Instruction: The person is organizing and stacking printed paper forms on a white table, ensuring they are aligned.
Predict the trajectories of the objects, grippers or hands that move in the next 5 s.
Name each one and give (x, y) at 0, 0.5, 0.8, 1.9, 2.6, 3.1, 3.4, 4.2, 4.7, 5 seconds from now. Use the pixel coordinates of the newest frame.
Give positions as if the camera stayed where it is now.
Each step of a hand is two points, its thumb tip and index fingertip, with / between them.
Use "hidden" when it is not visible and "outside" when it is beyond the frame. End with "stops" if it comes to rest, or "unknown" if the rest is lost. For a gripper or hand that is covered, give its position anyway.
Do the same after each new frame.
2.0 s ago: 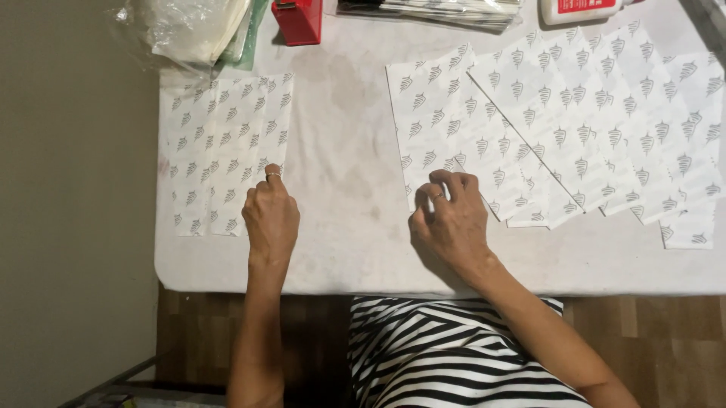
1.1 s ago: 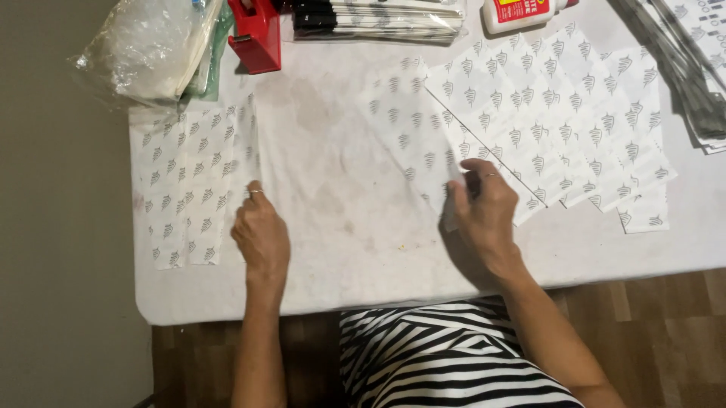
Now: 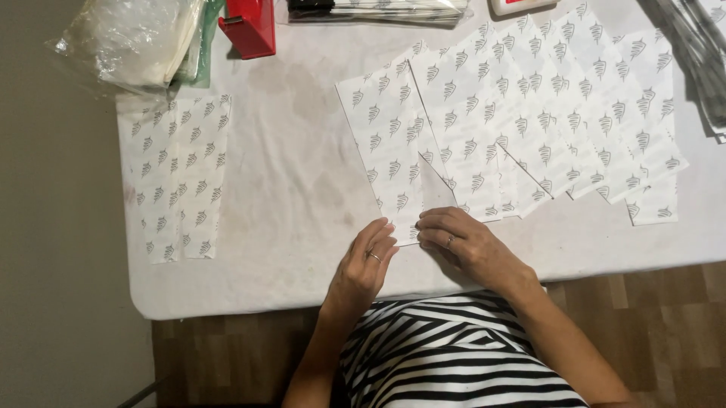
white leaf-print paper sleeve: (383, 156) (383, 156) (382, 155) (384, 156) (415, 146) stops
white leaf-print paper sleeve: (204, 177) (204, 177) (204, 177) (204, 177) (201, 172) (197, 170) (209, 166) (368, 150) (385, 146) (389, 148)
left hand: (397, 246)/(394, 239) (391, 241)/(389, 241) (393, 237)/(388, 244) (394, 235)/(381, 233) (235, 205)/(216, 195) (208, 199)/(205, 180) (236, 199)/(230, 174) (398, 180)/(408, 154) (389, 194)/(382, 174) (371, 242)/(377, 219)
right hand: (422, 237)/(417, 237) (421, 233)/(418, 235) (419, 232)/(423, 235) (421, 232)/(419, 228) (414, 232)/(418, 230) (448, 218)/(447, 218) (450, 212)/(450, 212) (450, 211)/(451, 210) (447, 208)/(449, 205) (394, 242)/(394, 232)

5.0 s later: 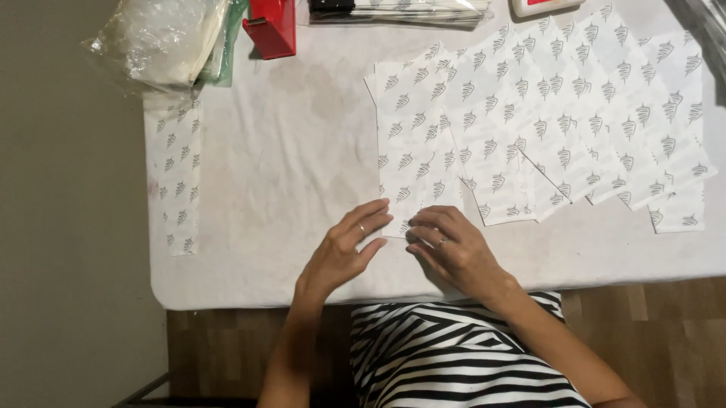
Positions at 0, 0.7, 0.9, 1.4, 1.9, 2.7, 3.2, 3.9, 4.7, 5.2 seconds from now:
white leaf-print paper sleeve: (406, 147) (381, 149) (379, 150) (379, 149) (385, 148) (384, 147) (385, 149) (391, 149) stops
left hand: (386, 240)/(393, 218) (392, 239)/(388, 226) (392, 237)/(389, 226) (391, 235)/(387, 229) (390, 233)/(386, 230) (389, 226)/(381, 223) (382, 228)/(377, 224) (245, 139)/(242, 129) (175, 84)/(146, 64) (169, 97)/(115, 63)
right hand: (409, 241)/(409, 232) (417, 230)/(409, 227) (419, 229)/(411, 226) (416, 229)/(411, 227) (413, 228)/(407, 229) (408, 223)/(416, 221) (414, 219)/(415, 218) (415, 220)/(418, 210) stops

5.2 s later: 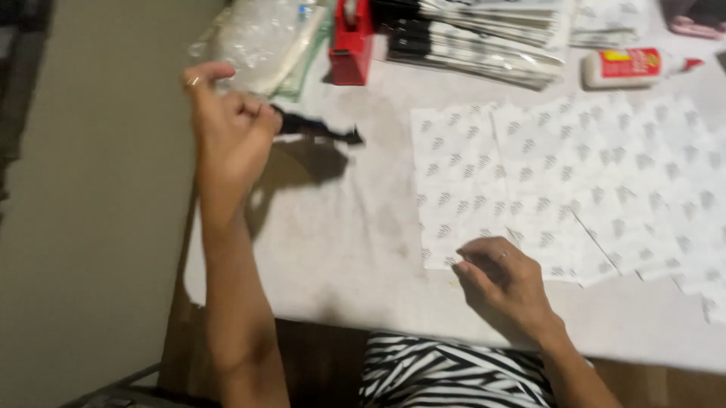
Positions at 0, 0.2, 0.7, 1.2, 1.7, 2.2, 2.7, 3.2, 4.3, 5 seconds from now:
white leaf-print paper sleeve: (233, 175) (233, 175) (233, 175) (233, 175) (233, 175) (233, 175) (233, 175) (233, 175) (225, 177) (386, 174)
dark blue cloth: (309, 125) (419, 241) outside (551, 377) (560, 379) (540, 368) (538, 370) (534, 368) (569, 368) (569, 368)
left hand: (264, 111)/(231, 76) (397, 248)/(362, 194) outside (494, 359)/(509, 361) (555, 400)/(555, 355) (520, 364)/(512, 362) (531, 393)/(524, 363) (510, 372)/(504, 373) (236, 202)/(205, 204) (375, 211)/(354, 182)
right hand: (462, 264)/(464, 251) (522, 275)/(506, 242) outside/(681, 364) (583, 369)/(602, 341) (563, 404)/(594, 364) (549, 378)/(555, 378) (564, 375)/(578, 376) (558, 394)/(557, 388) (545, 382)/(525, 345) (474, 290)/(471, 284)

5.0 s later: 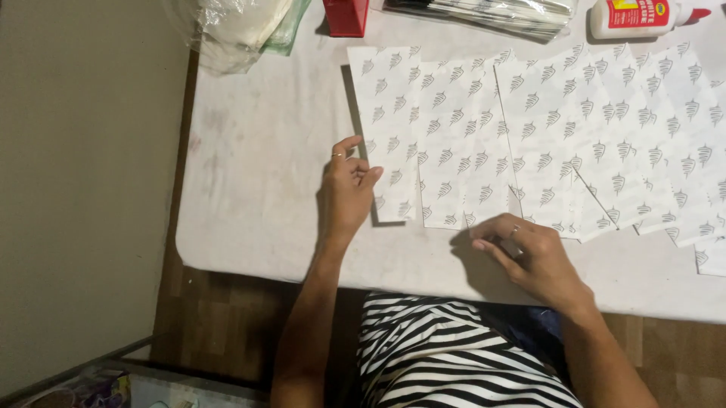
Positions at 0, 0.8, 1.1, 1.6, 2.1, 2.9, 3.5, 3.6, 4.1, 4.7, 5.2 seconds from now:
stack of printed paper sleeves: (641, 142) (641, 142) (641, 142) (641, 142) (641, 142) (641, 142) (641, 142) (641, 142) (607, 140) (518, 141) (518, 141)
white leaf-print paper sleeve: (388, 133) (389, 137) (389, 135) (401, 138) (395, 139) (394, 138) (416, 130) (419, 129) (392, 144) hidden hidden
left hand: (377, 171)/(355, 140) (386, 222)/(385, 213) (385, 219)/(384, 214) (384, 224)/(381, 222) (386, 217)/(379, 221) (380, 218)/(375, 205) (398, 207)/(387, 189) (395, 207)/(388, 188) (390, 151)/(357, 133) (537, 266)/(545, 242) (522, 329)/(512, 327)
right hand: (479, 247)/(476, 241) (414, 217)/(411, 216) (410, 216)/(408, 214) (406, 221)/(405, 223) (406, 215)/(412, 218) (408, 216)/(412, 214) (415, 211)/(426, 205) (439, 208)/(433, 207) (689, 159)/outside (641, 245)/(645, 228) (535, 332)/(535, 323)

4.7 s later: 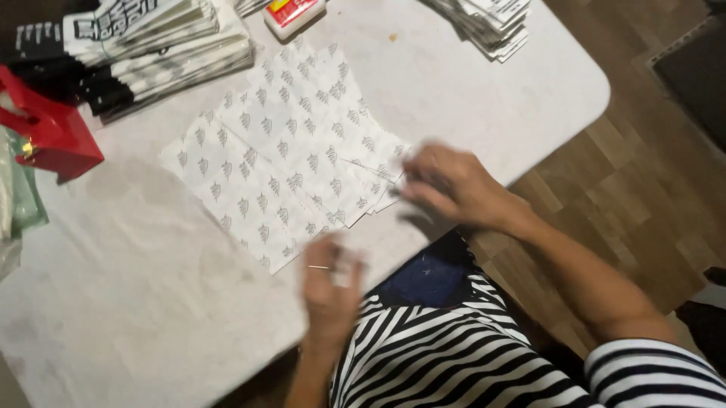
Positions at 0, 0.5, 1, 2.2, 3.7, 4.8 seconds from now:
stack of printed paper sleeves: (297, 153) (297, 153) (297, 153) (284, 159) (294, 192) (320, 197)
dark blue cloth: (428, 279) (437, 268) (430, 277) (420, 282) stops
left hand: (359, 256)/(344, 237) (433, 279)/(427, 282) (409, 294)/(404, 293) (270, 188)/(223, 191) (233, 247)/(176, 240) (275, 237)/(214, 214)
right hand: (406, 188)/(400, 172) (439, 276)/(437, 266) (459, 278)/(471, 280) (288, 184)/(287, 118) (343, 184)/(347, 160) (385, 152)/(389, 100)

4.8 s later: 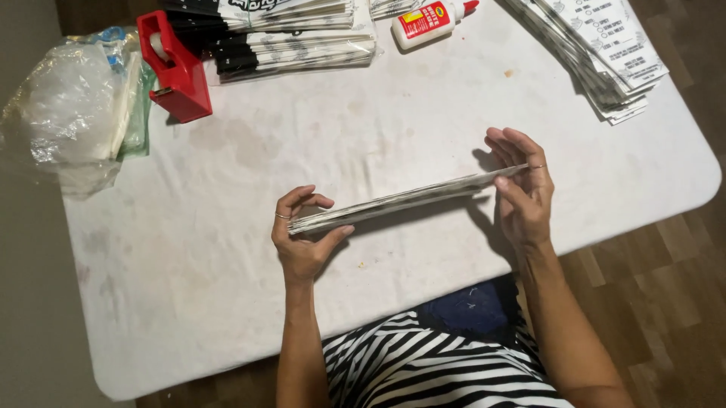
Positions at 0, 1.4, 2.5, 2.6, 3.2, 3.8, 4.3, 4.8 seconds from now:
stack of printed paper sleeves: (406, 201) (386, 203) (381, 207) (380, 204) (381, 206) (381, 208) (379, 219) (371, 307)
left hand: (354, 225)/(309, 188) (353, 223)/(315, 195) (351, 221)/(316, 192) (350, 221)/(314, 193) (350, 222)/(315, 194) (342, 218)/(321, 198) (344, 234)/(321, 212) (543, 375)/(501, 322)
right hand: (493, 176)/(510, 128) (484, 171)/(481, 165) (502, 172)/(500, 136) (495, 170)/(484, 155) (484, 163)/(484, 163) (460, 190)/(461, 162) (471, 202)/(478, 189) (506, 373)/(526, 343)

